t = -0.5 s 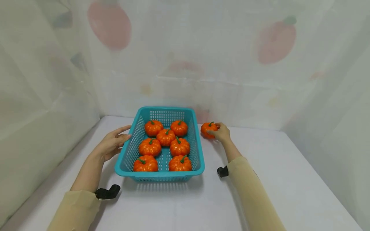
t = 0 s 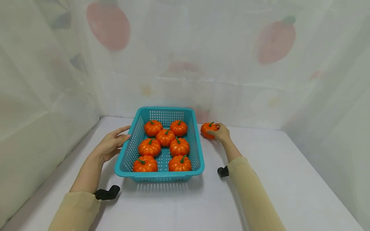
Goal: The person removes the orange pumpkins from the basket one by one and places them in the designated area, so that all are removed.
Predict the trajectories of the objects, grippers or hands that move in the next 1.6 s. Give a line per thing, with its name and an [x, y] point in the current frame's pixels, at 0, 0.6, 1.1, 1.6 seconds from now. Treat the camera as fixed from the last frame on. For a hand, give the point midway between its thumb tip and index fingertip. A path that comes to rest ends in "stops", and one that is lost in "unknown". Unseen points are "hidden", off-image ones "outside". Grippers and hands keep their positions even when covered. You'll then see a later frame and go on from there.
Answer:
right hand: [208, 128] [209, 126] [213, 116] [209, 101]

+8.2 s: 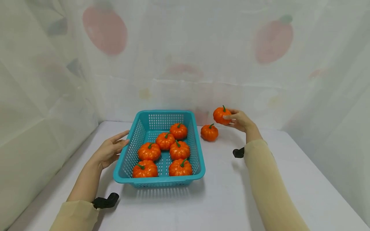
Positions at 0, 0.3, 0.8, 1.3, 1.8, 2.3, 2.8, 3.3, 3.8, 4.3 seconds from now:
small orange pumpkin: hidden [226, 119] [230, 126] [230, 130] stops

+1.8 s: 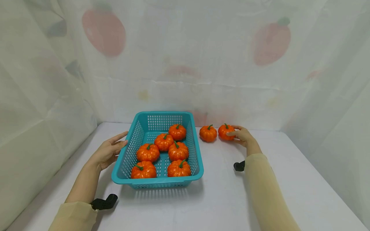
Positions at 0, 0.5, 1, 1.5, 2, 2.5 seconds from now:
right hand: [226, 130] [226, 131] [226, 130] [231, 126] [231, 115] [217, 105]

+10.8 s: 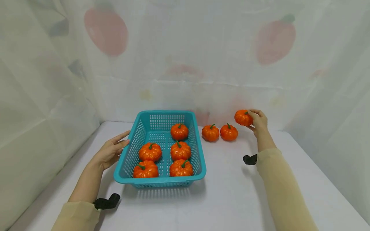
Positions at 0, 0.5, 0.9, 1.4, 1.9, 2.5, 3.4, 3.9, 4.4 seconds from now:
small orange pumpkin: [243, 118] [247, 125] [247, 130] [247, 133] [246, 133] [247, 133] [246, 133] [246, 133] hidden
right hand: [245, 110] [249, 117] [249, 123] [248, 126] [246, 127] [250, 126] [248, 113] [238, 99] [215, 93]

